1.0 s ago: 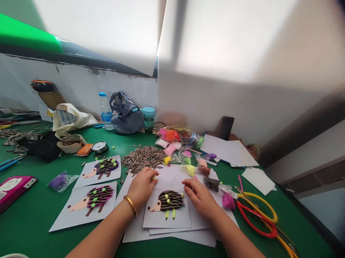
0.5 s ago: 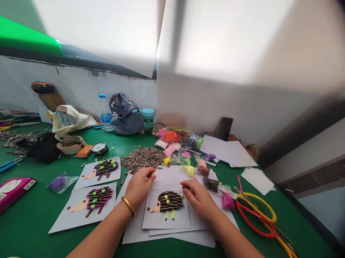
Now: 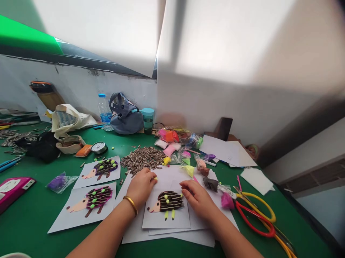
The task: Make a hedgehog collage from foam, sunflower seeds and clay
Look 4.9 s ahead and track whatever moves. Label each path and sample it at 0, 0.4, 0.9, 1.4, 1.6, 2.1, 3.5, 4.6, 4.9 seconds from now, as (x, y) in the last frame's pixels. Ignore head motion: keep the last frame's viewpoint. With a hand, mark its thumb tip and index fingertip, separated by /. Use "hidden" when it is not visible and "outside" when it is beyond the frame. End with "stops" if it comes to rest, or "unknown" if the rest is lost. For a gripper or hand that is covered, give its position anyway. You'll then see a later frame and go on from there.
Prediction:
small yellow-green clay ball: hidden (155, 174) (177, 203) (174, 200) (173, 199) (175, 199) (183, 199) (185, 191) (186, 188)
left hand: (155, 179)/(156, 179) (156, 174)/(156, 174) (177, 197)/(177, 208) (179, 201)/(178, 207) (179, 201)/(178, 206) (179, 203)/(179, 203) (176, 200)/(174, 202) (156, 183)/(160, 179) (165, 186)/(167, 180)
right hand: (184, 190)/(180, 186) (184, 190)/(181, 186) (179, 203)/(174, 200) (178, 203)/(172, 198) (180, 202)/(173, 198) (179, 201)/(176, 199) (177, 202)/(183, 203) (183, 192)/(183, 190) (186, 189)/(184, 185)

